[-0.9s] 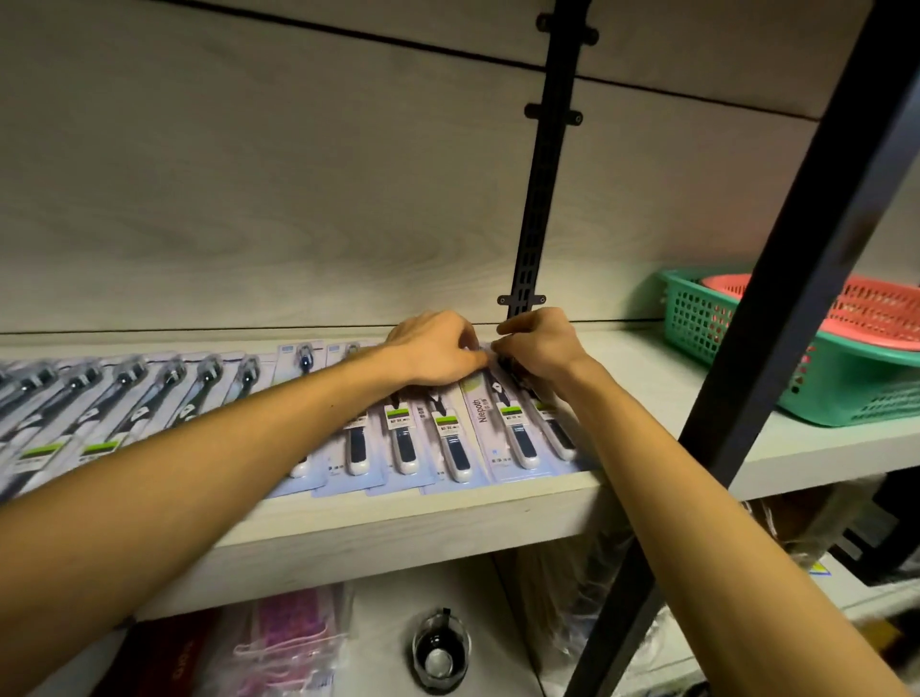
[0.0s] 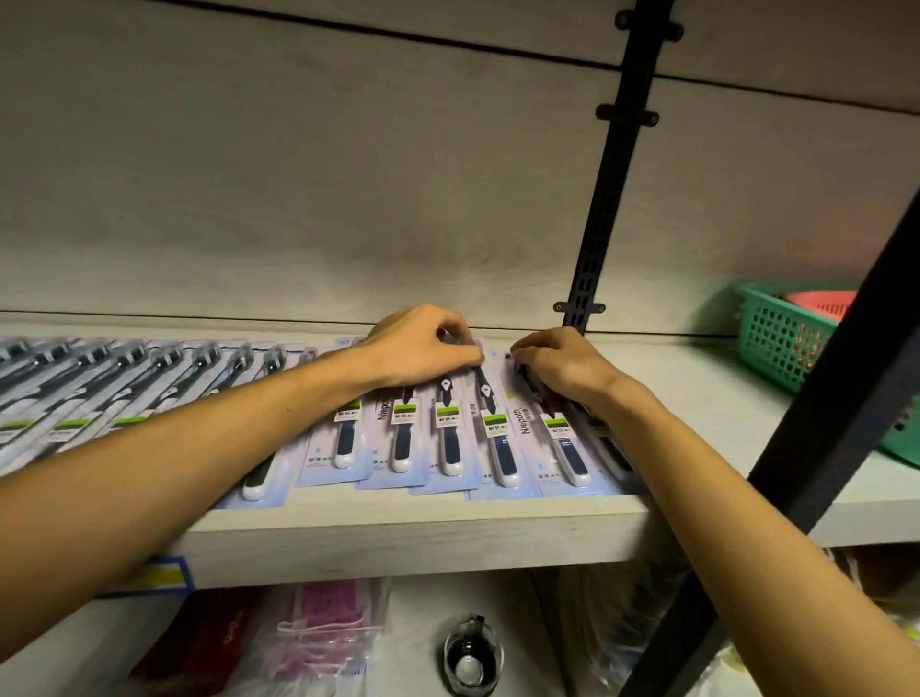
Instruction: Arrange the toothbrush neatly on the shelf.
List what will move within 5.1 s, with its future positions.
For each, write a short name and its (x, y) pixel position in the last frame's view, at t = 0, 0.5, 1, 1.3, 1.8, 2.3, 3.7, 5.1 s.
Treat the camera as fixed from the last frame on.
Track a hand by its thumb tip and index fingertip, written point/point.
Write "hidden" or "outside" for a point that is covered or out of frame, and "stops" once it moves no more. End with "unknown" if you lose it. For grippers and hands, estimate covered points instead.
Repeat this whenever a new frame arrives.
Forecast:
blue toothbrush pack: (348, 414) (348, 414) (358, 411) (381, 402) (413, 403) (426, 426) (434, 413) (434, 413)
blue toothbrush pack: (404, 412) (404, 412) (410, 413) (429, 411) (450, 407) (475, 423) (478, 414) (478, 414)
blue toothbrush pack: (447, 415) (447, 415) (457, 420) (471, 414) (490, 413) (515, 426) (517, 414) (517, 414)
blue toothbrush pack: (494, 421) (528, 418) (527, 420) (524, 417) (529, 417) (550, 418) stops
blue toothbrush pack: (556, 424) (571, 423) (570, 423) (565, 421) (569, 419) (594, 428) (589, 415) (589, 415)
row of dark green toothbrush packs: (151, 407) (151, 407) (151, 407) (151, 407) (151, 407) (151, 407) (70, 420) (273, 401)
left hand: (485, 355)/(473, 351) (510, 357)/(486, 353) (456, 388)/(439, 346) (477, 363)/(460, 330) (489, 355)/(468, 354) (504, 383)/(481, 348) (190, 457)/(212, 350) outside/(45, 395)
right hand: (523, 349)/(508, 360) (522, 346)/(517, 366) (500, 350)/(499, 359) (503, 348)/(505, 356) (506, 347)/(511, 364) (530, 350)/(544, 343) (266, 422)/(282, 359) (152, 436)/(272, 380)

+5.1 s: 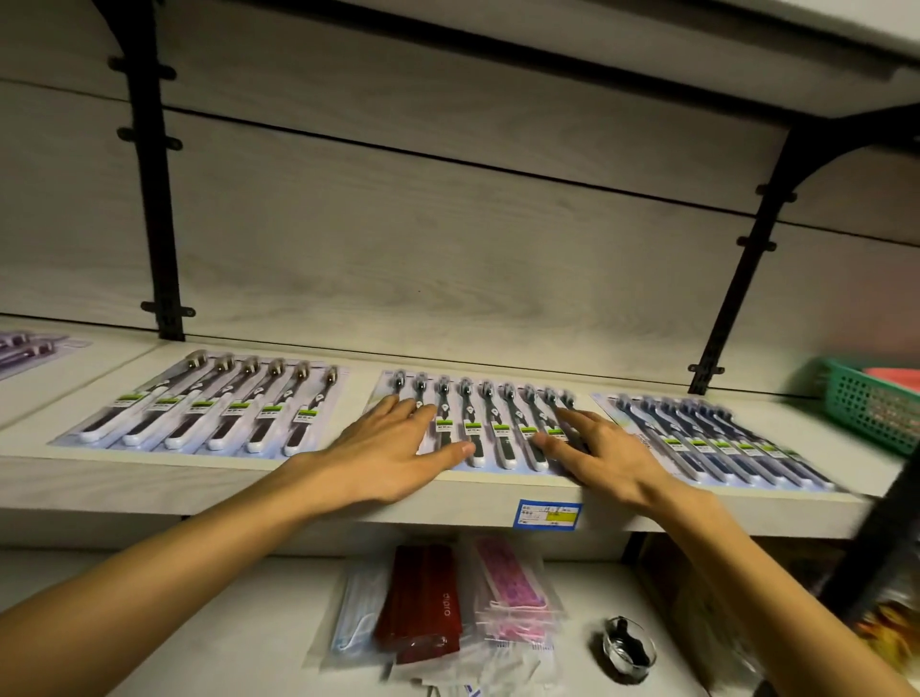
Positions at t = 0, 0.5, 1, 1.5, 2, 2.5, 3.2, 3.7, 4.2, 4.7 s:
row of dark green toothbrush packs: (486, 425) (486, 426) (507, 425) (530, 426) (517, 421) stops
left hand: (468, 449)/(434, 407) (478, 464)/(445, 406) (491, 466)/(455, 408) (323, 381)/(308, 370) (220, 409)/(221, 381) (224, 402)/(233, 373) (41, 472)/(87, 413) outside outside outside
right hand: (538, 435)/(556, 407) (522, 434)/(543, 412) (535, 447)/(554, 413) (355, 422)/(365, 382) (226, 418)/(266, 426) (244, 419)/(272, 416) (165, 447)/(174, 420) outside outside outside

